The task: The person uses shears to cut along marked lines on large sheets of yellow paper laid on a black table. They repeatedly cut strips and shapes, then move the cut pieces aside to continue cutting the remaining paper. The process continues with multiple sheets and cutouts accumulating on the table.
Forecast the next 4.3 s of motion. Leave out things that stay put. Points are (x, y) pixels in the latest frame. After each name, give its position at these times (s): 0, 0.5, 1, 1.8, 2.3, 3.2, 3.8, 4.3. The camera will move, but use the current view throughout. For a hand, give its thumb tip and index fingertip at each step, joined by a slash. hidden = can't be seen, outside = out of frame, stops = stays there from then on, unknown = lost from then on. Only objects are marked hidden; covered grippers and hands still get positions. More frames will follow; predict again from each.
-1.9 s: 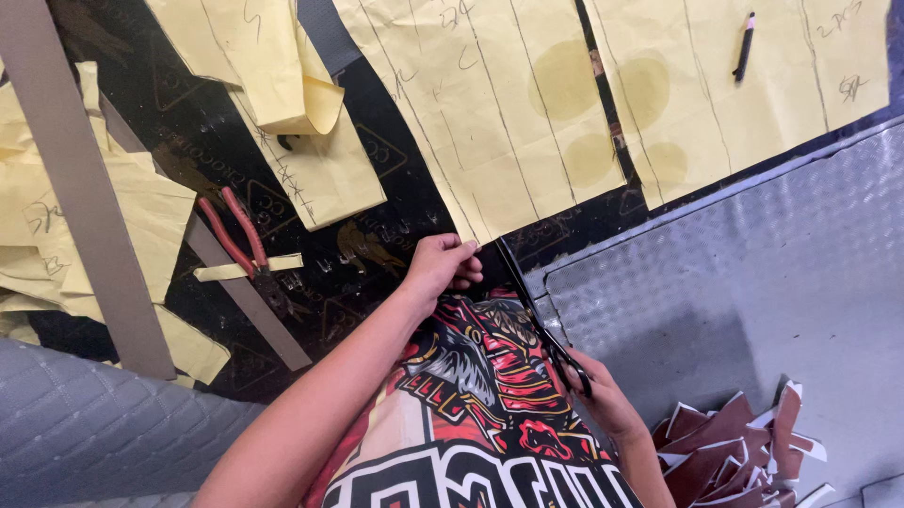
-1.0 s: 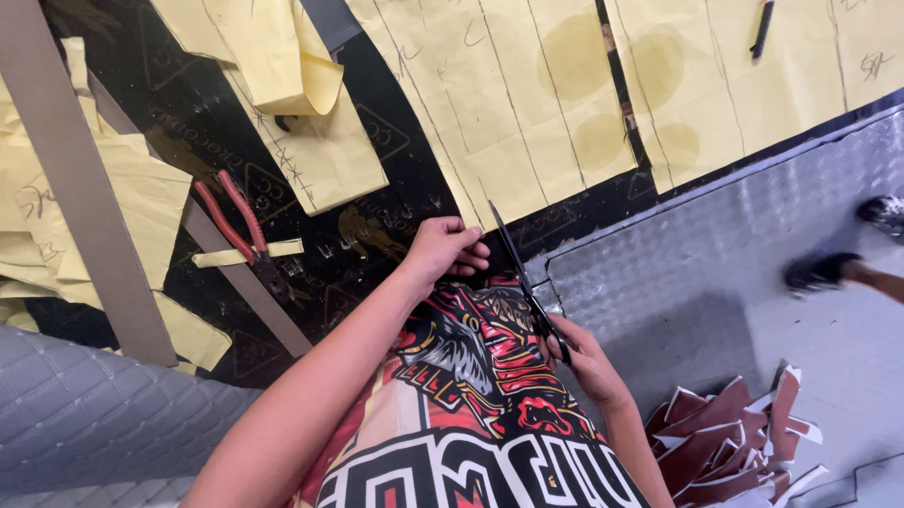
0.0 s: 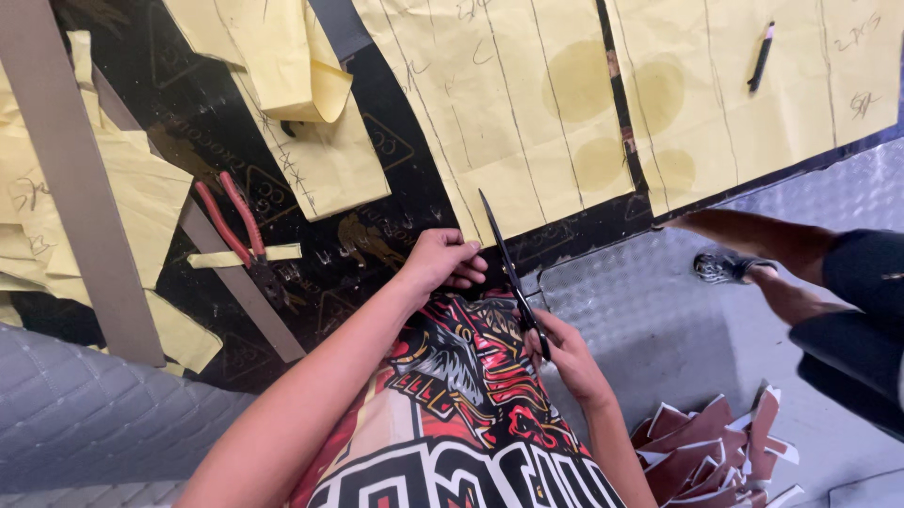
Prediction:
black tailor's shears: (514, 281) (507, 268) (496, 235) (479, 197) (467, 174) (457, 136) (457, 104) (461, 77)
long yellow marked paper sheet: (506, 92) (505, 93) (506, 82) (492, 61) (489, 63) (492, 44) (497, 45) (492, 37)
right hand: (530, 333)/(516, 315) (522, 320)/(509, 301) (512, 290)/(499, 273) (492, 253)/(480, 239) (480, 229)/(468, 216) (466, 188)/(453, 175) (466, 157)/(454, 148) (476, 132)/(462, 124)

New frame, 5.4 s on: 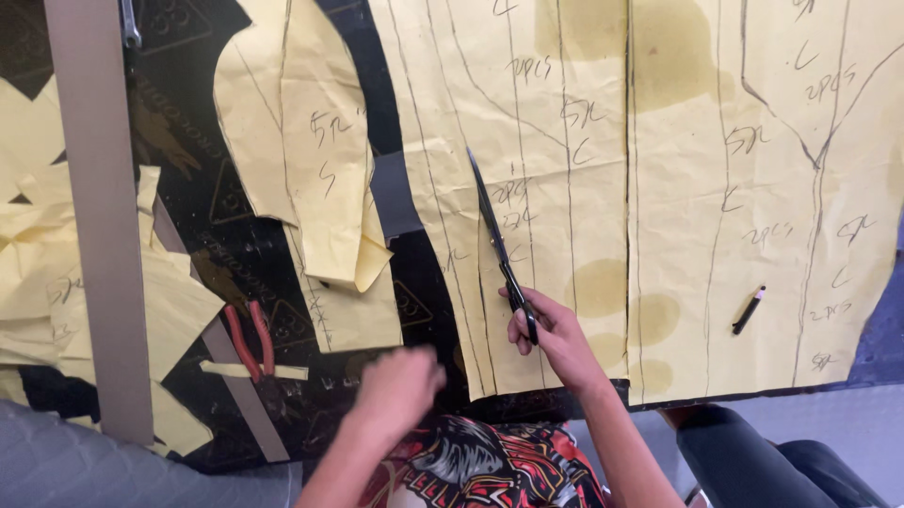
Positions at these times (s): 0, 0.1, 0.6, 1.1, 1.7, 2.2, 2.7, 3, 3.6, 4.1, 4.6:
black tailor's shears: (503, 255) (502, 256) (494, 226) (491, 213) (480, 182) (474, 168) (466, 145) (457, 127) (450, 87) (441, 64) (431, 27)
left hand: (440, 373)/(429, 369) (426, 265)/(421, 239) (422, 206)/(399, 129) (414, 148)/(387, 50) (412, 146)/(385, 40) (408, 95)/(381, 4) (395, 83)/outside (395, 81)/outside stops
right hand: (515, 314)/(500, 294) (514, 313)/(498, 294) (503, 285)/(490, 267) (497, 266)/(484, 248) (481, 230)/(473, 215) (474, 214)/(465, 200) (461, 192)/(453, 181) (453, 174)/(444, 163) (441, 128)/(433, 122) (428, 99)/(422, 94) (420, 65)/(413, 63)

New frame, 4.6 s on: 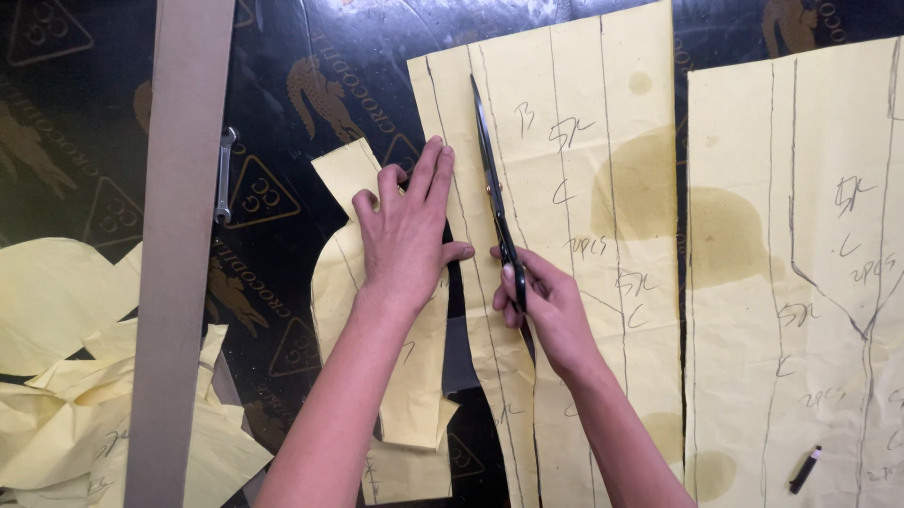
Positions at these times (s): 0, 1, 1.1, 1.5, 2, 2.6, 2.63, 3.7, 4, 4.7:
black tailor's shears: (499, 206) (593, 342) (619, 377) (649, 376) (650, 395) stops
narrow yellow paper offcut: (480, 289) (500, 335) (500, 345) (503, 418) outside outside outside outside outside (260, 345)
left hand: (468, 265)/(442, 149) (471, 335)/(465, 295) (521, 404)/(493, 335) (513, 466)/(522, 459) outside outside outside outside outside (300, 400)/(230, 349)
right hand: (505, 269)/(491, 254) (603, 409)/(584, 384) (618, 441)/(602, 409) (635, 445)/(662, 419) outside outside outside outside outside outside

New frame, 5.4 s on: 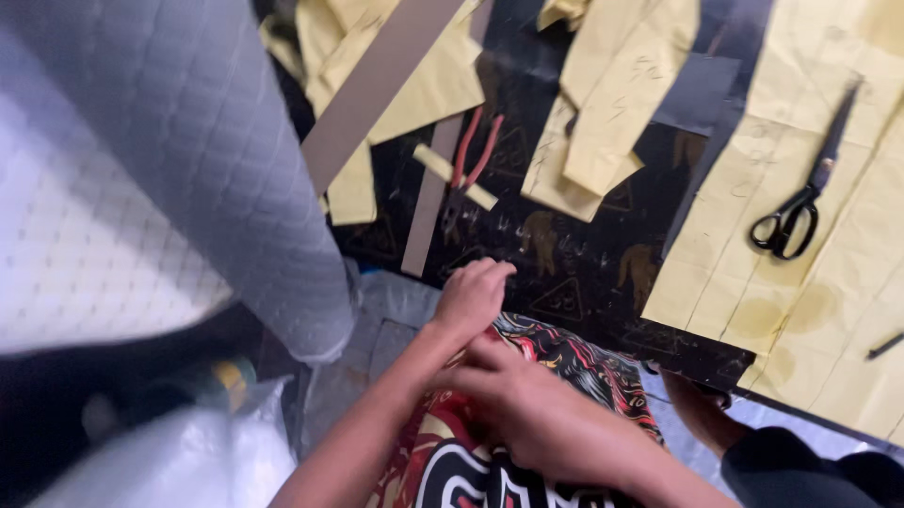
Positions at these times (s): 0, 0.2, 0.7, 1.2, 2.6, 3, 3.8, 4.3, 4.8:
black tailor's shears: (816, 179) (816, 179) (816, 179) (816, 179) (816, 179) (829, 179) (811, 292) (727, 283) (768, 316)
narrow yellow paper offcut: (562, 10) (562, 10) (562, 10) (562, 10) (409, 149) (384, 171) stops
left hand: (500, 284)/(509, 275) (518, 331)/(524, 324) (518, 291)/(515, 290) (549, 109)/(553, 61) (451, 168)/(442, 111) (710, 236)/(739, 201) (702, 267)/(726, 228) (648, 255)/(668, 232) (694, 296)/(725, 258)
right hand: (490, 427)/(440, 395) outside (876, 348)/(837, 302) (501, 341)/(498, 312) (730, 272)/(780, 251) (775, 226)/(804, 218) (792, 305)/(768, 292) (717, 328)/(691, 310) (750, 361)/(723, 338)

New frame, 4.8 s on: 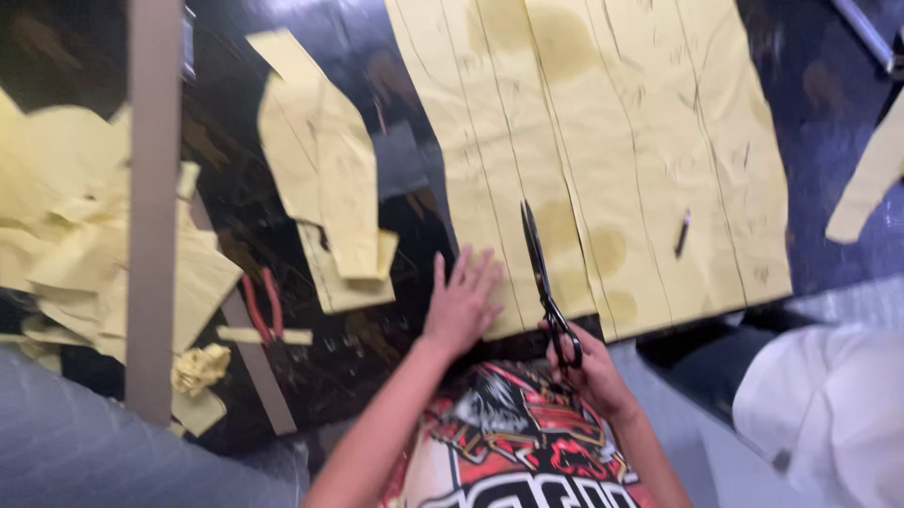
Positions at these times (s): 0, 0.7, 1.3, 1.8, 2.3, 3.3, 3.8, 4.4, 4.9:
black tailor's shears: (545, 292) (582, 368) (582, 365) (579, 355) (570, 337) (563, 295) (557, 270) (548, 239) (544, 216)
left hand: (497, 303)/(497, 259) (525, 313)/(529, 259) (524, 314)/(530, 257) (524, 315)/(525, 252) (523, 314)/(511, 246) (521, 309)/(501, 239) (520, 307)/(500, 238) unknown
right hand: (563, 333)/(542, 320) (598, 428)/(575, 407) (590, 421)/(572, 397) (588, 408)/(571, 384) (582, 394)/(566, 375) (576, 348)/(561, 333) (571, 322)/(554, 310) (564, 295)/(548, 287) (556, 272)/(540, 264)

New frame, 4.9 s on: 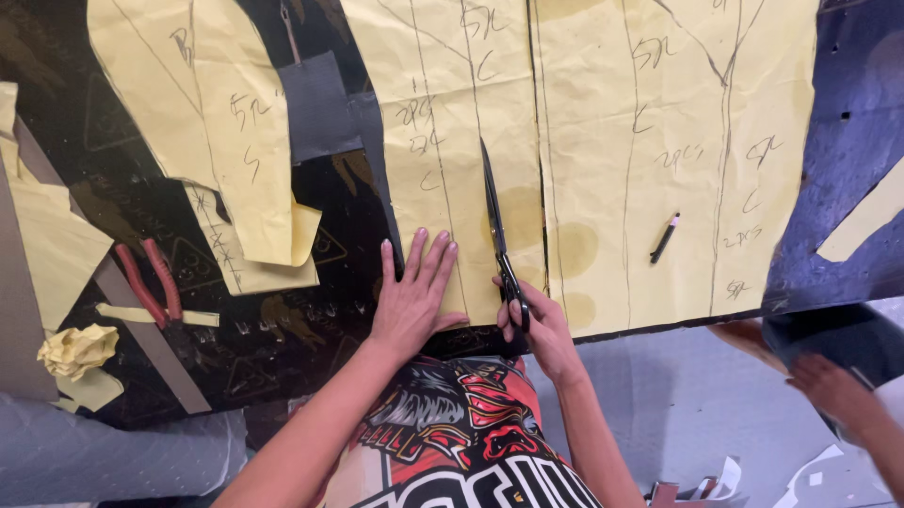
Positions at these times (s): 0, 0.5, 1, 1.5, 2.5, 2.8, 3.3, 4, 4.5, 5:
black tailor's shears: (501, 247) (494, 214) (492, 183) (486, 149) (481, 130) (477, 111) (475, 78) (466, 29) outside outside
right hand: (508, 304)/(494, 284) (503, 274)/(490, 256) (499, 245)/(486, 229) (494, 213)/(482, 195) (484, 186)/(475, 173) (478, 173)/(469, 164) (477, 143)/(468, 133) (470, 95)/(460, 90) (464, 66)/(454, 62) (458, 21)/(446, 22)

